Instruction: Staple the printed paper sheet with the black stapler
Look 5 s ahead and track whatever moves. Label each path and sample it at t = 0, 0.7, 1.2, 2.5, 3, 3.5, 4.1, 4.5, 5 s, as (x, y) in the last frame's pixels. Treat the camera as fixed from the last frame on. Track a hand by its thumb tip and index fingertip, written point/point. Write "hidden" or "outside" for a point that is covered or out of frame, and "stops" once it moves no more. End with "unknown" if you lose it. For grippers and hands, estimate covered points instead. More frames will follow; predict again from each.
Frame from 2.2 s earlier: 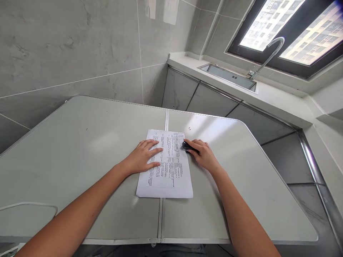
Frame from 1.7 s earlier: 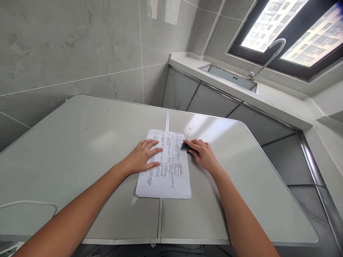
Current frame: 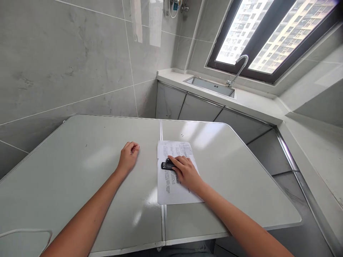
printed white paper sheet: (177, 171) (195, 172) (195, 172) (181, 193) (148, 187) (133, 181) stops
black stapler with orange button: (173, 165) (192, 166) (192, 166) (178, 188) (144, 183) (128, 176) stops
tiny metal staples: (182, 135) (182, 135) (182, 135) (182, 135) (182, 135) (182, 135) (178, 136) (141, 135) (139, 135)
left hand: (138, 146)/(139, 150) (129, 142)/(121, 153) (126, 138)/(123, 151) (128, 139)/(132, 147) (106, 140)/(110, 147) unknown
right hand: (176, 166)/(168, 157) (214, 143)/(216, 150) (214, 145)/(216, 150) (167, 174)/(157, 165) (138, 167)/(133, 159) (136, 156)/(131, 148) (179, 136)/(177, 135) (145, 136)/(141, 133) (141, 135)/(139, 133)

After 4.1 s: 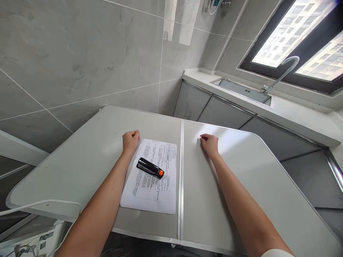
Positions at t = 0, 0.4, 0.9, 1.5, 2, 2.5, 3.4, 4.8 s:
tiny metal staples: (201, 138) (164, 131) (161, 130) (157, 131) stops
left hand: (138, 131)/(139, 139) (139, 131)/(139, 140) (138, 131)/(138, 140) (138, 131)/(139, 139) (143, 131)/(145, 137) (151, 137)/(143, 143) (151, 137)/(143, 143) (152, 137)/(145, 144)
right hand: (202, 138)/(199, 137) (167, 132)/(163, 129) (164, 131)/(161, 128) (226, 151)/(224, 151) (219, 153)/(217, 152) (187, 164)/(183, 164) (181, 199)/(185, 202) (180, 198)/(184, 200)

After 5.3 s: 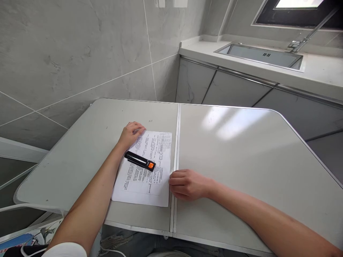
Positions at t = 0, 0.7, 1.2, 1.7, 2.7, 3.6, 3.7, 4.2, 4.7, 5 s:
printed white paper sheet: (147, 166) (146, 166) (146, 166) (146, 166) (160, 171) (169, 172) (171, 171) (176, 170) stops
black stapler with orange button: (140, 161) (140, 161) (140, 161) (140, 161) (157, 165) (165, 166) (166, 165) (171, 166) (171, 166) (172, 162)
left hand: (144, 129)/(145, 131) (144, 131)/(145, 133) (142, 130)/(142, 131) (144, 131)/(145, 130) (147, 135)/(148, 135) (153, 144)/(158, 138) (153, 144)/(158, 139) (157, 149)/(163, 150) (159, 165)/(167, 154) (159, 168)/(168, 153)
right hand: (172, 191)/(178, 193) (172, 171)/(165, 165) (173, 168)/(167, 159) (172, 173)/(164, 166) (184, 166)/(189, 174) (190, 165)/(197, 171) (191, 164)/(198, 170) (195, 162)/(201, 168) (175, 171)/(174, 166) (177, 166)/(174, 160)

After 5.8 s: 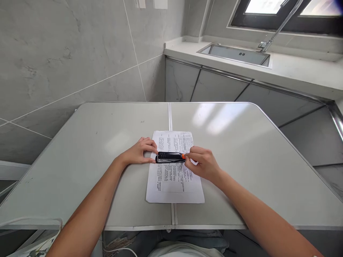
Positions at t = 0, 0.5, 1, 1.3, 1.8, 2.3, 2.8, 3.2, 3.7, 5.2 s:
left hand: (156, 163)/(157, 157) (155, 163)/(155, 159) (155, 163)/(155, 159) (156, 162)/(158, 155) (156, 135)/(170, 144) (154, 138)/(163, 139) (147, 139)/(146, 136) (153, 136)/(154, 135) (149, 135)/(154, 135) (129, 128)/(127, 145)
right hand: (188, 156)/(190, 165) (187, 155)/(198, 164) (172, 163)/(169, 154) (177, 163)/(171, 159) (175, 172)/(164, 172) (173, 172)/(162, 171) (174, 163)/(171, 159) (173, 162)/(169, 157) (171, 160)/(167, 154) (197, 118)/(195, 117)

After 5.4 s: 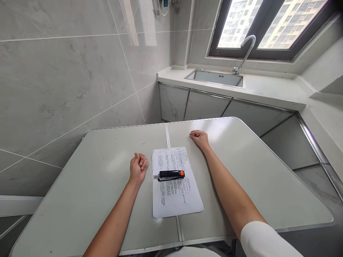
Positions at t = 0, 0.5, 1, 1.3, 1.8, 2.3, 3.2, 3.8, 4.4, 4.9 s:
black stapler with orange button: (171, 175) (171, 175) (171, 175) (171, 175) (171, 175) (170, 176) (174, 167) (175, 167) (185, 157) (198, 159)
left hand: (138, 151)/(142, 158) (145, 147)/(148, 140) (147, 151)/(151, 149) (149, 153)/(149, 149) (161, 167)/(164, 167) (159, 169)/(158, 170) (161, 170)/(163, 169) (159, 171)/(162, 172) (165, 171)/(169, 167) (168, 175)/(172, 163)
right hand: (192, 135)/(191, 135) (194, 135)/(194, 135) (192, 135)/(193, 136) (191, 134)/(192, 136) (191, 134)/(192, 136) (178, 179)/(174, 164) (177, 170)/(176, 166) (178, 169)/(177, 165) (188, 160)/(188, 155) (200, 159)/(197, 156)

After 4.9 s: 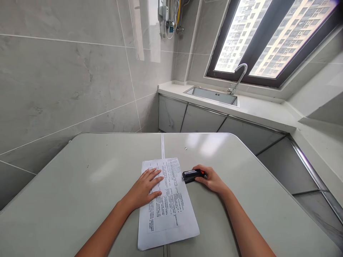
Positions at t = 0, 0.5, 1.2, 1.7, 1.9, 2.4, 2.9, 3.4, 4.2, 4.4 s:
printed white paper sheet: (166, 200) (164, 200) (164, 198) (164, 198) (165, 198) (164, 198) (164, 198) (162, 199) (197, 199) (197, 200)
black stapler with orange button: (194, 176) (190, 174) (188, 174) (188, 173) (188, 173) (188, 174) (189, 175) (195, 166) (195, 195) (195, 195)
left hand: (160, 193)/(165, 178) (160, 194)/(165, 180) (160, 194)/(165, 180) (161, 194)/(164, 180) (161, 194)/(165, 180) (161, 195)/(165, 180) (160, 194)/(164, 180) (152, 178)/(157, 174) (138, 167)/(142, 171) (137, 167)/(141, 171)
right hand: (196, 176)/(193, 172) (191, 175)/(182, 169) (190, 175)/(181, 170) (190, 175)/(181, 170) (190, 175)/(181, 170) (191, 175)/(179, 171) (192, 177)/(181, 169) (197, 174)/(196, 165) (198, 200)/(194, 191) (204, 192)/(199, 183)

